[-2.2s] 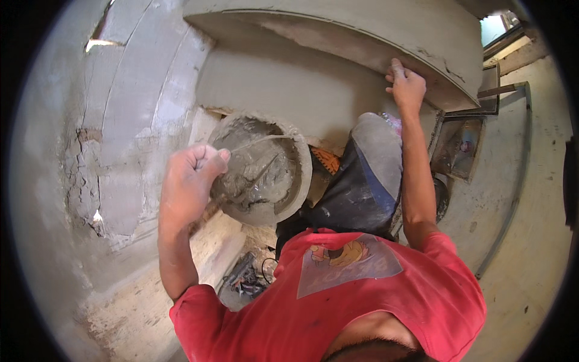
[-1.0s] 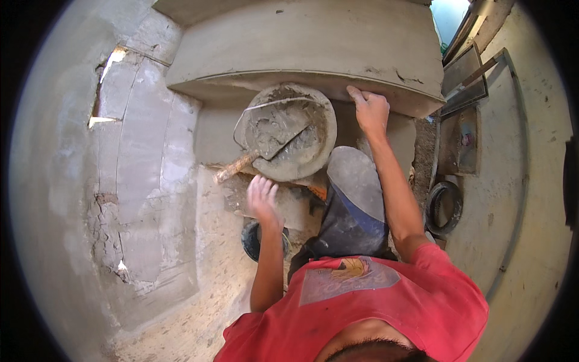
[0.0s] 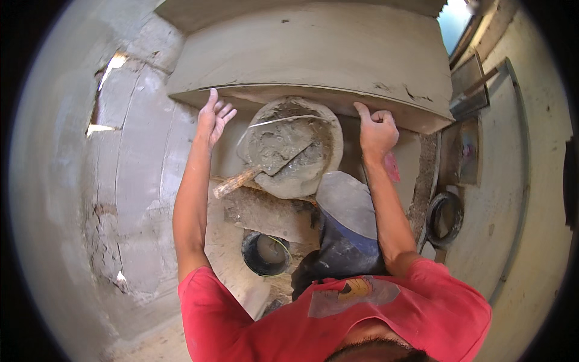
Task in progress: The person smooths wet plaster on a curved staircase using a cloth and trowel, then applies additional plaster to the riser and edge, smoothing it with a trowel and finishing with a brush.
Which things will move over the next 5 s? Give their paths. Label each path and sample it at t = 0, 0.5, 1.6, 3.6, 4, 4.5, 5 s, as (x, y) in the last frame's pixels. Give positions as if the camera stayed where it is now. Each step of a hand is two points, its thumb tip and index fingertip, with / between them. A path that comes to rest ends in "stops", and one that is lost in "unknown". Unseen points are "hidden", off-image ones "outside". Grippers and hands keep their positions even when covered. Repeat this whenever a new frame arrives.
left hand: (212, 91)/(218, 98) (218, 83)/(220, 91) (220, 81)/(220, 90) (268, 256)/(265, 248) (256, 290)/(254, 282) (271, 281)/(269, 272) (294, 249)/(294, 238)
right hand: (359, 107)/(371, 120) (395, 112)/(440, 125) (397, 109)/(447, 123) (364, 225)/(370, 215) (359, 313)/(366, 307) (353, 324)/(357, 321) (238, 208)/(255, 182)

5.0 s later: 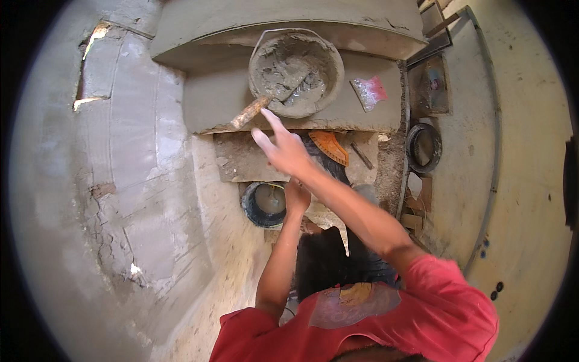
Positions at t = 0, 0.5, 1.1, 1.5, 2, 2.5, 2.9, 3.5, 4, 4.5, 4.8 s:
pointed trowel with wooden handle: (271, 97) (310, 91) (333, 74) (323, 76) (313, 94) (399, 110) (431, 117) (455, 68) (455, 71) stops
left hand: (306, 180)/(302, 171) (284, 163)/(276, 155) (275, 116)/(270, 113) (277, 117)/(273, 112) (275, 113)/(271, 108) (299, 56)/(289, 50) (208, 80)/(207, 84) (205, 43)/(205, 52) stops
right hand: (257, 137)/(266, 112) (305, 88)/(304, 89) (362, 84)/(366, 79) (340, 82)/(352, 80) (331, 104)/(339, 97) (403, 134)/(400, 127) (408, 127)/(412, 129) (422, 56)/(428, 59) stops

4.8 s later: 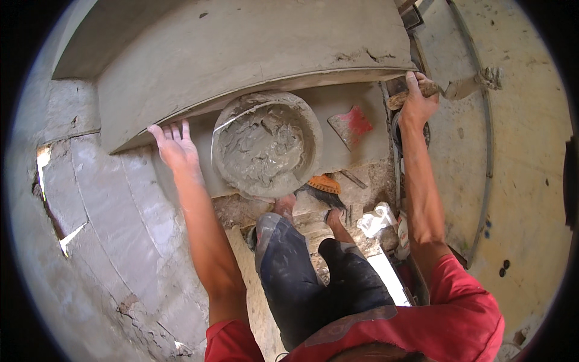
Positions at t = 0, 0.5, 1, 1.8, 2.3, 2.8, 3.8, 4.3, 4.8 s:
pointed trowel with wooden handle: (449, 91) (447, 89) (449, 91) (450, 92) (448, 93) (426, 115) (353, 130) (294, 101) (404, 100)
left hand: (152, 125)/(161, 126) (172, 114)/(174, 117) (171, 105)/(175, 107) (265, 93)/(220, 106) (282, 93)/(223, 103) (286, 92)/(224, 106) (289, 91)/(226, 104) (284, 88)/(228, 104) (292, 90)/(231, 100)
right hand: (409, 73)/(416, 77) (410, 73)/(417, 78) (411, 73)/(418, 76) (411, 76)/(418, 81) (412, 78)/(417, 79) (417, 133)/(416, 134) (374, 158)/(391, 157) (311, 129)/(334, 132) (402, 127)/(420, 138)

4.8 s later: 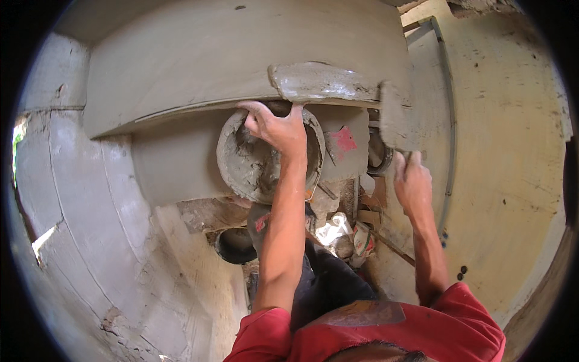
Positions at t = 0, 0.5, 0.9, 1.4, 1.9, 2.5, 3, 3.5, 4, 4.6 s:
pointed trowel with wooden handle: (399, 131) (290, 113) (373, 133) (343, 117) (324, 105) (259, 113) (388, 115) (215, 117) (421, 148) (315, 147)
left hand: (300, 104)/(240, 102) (292, 98)/(242, 99) (286, 101)/(241, 98) (283, 101)/(242, 98) (286, 101)/(245, 97) (284, 102)/(260, 97) (285, 98)/(246, 96) (276, 101)/(255, 101) (283, 100)/(245, 97) (276, 98)/(241, 99)
right hand: (395, 153)/(406, 162) (313, 140)/(330, 139) (390, 154)/(396, 137) (370, 141)/(374, 122) (352, 115)/(353, 134) (283, 121)/(282, 148) (399, 126)/(385, 144) (233, 136)/(242, 135) (425, 150)/(416, 160) (330, 170)/(335, 166)

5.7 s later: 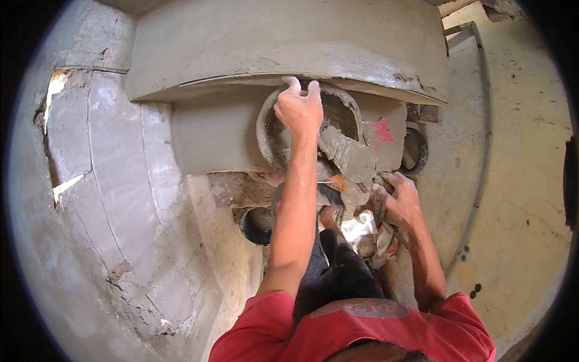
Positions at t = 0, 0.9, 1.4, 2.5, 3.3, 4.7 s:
pointed trowel with wooden handle: (356, 162) (444, 139) (465, 115) (469, 117) (443, 96) (424, 110)
left hand: (313, 82)/(298, 84) (329, 82)/(272, 81) (316, 83)/(274, 86) (342, 88)/(274, 86) (340, 86)/(275, 84) (382, 96)/(315, 84)
right hand: (376, 189)/(383, 177) (421, 151)/(431, 144) (438, 106)/(441, 108) (439, 105)/(443, 105) (417, 100)/(428, 98) (428, 143)/(436, 147)

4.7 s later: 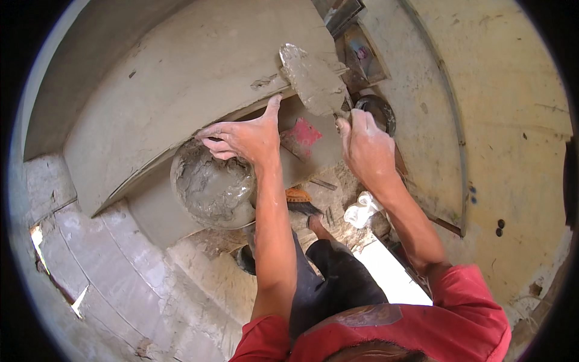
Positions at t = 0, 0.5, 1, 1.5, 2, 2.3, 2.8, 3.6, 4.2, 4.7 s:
pointed trowel with wooden handle: (320, 91) (331, 91) (357, 95) (258, 116) (351, 82) (360, 121) (351, 87) (270, 86) (303, 80) (145, 170)
left hand: (275, 101)/(200, 135) (277, 97)/(203, 130) (280, 97)/(202, 131) (261, 97)/(202, 131) (275, 97)/(201, 131) (275, 97)/(201, 131) (277, 96)/(201, 130) (282, 97)/(209, 123) (287, 89)/(214, 124) (284, 91)/(214, 118)
right hand: (342, 126)/(357, 124) (350, 122)/(362, 130) (371, 126)/(385, 128) (290, 139)/(308, 136) (365, 113)/(379, 116) (372, 151)/(378, 150) (363, 111)/(367, 122) (290, 106)/(303, 117) (312, 89)/(317, 111) (167, 175)/(183, 161)

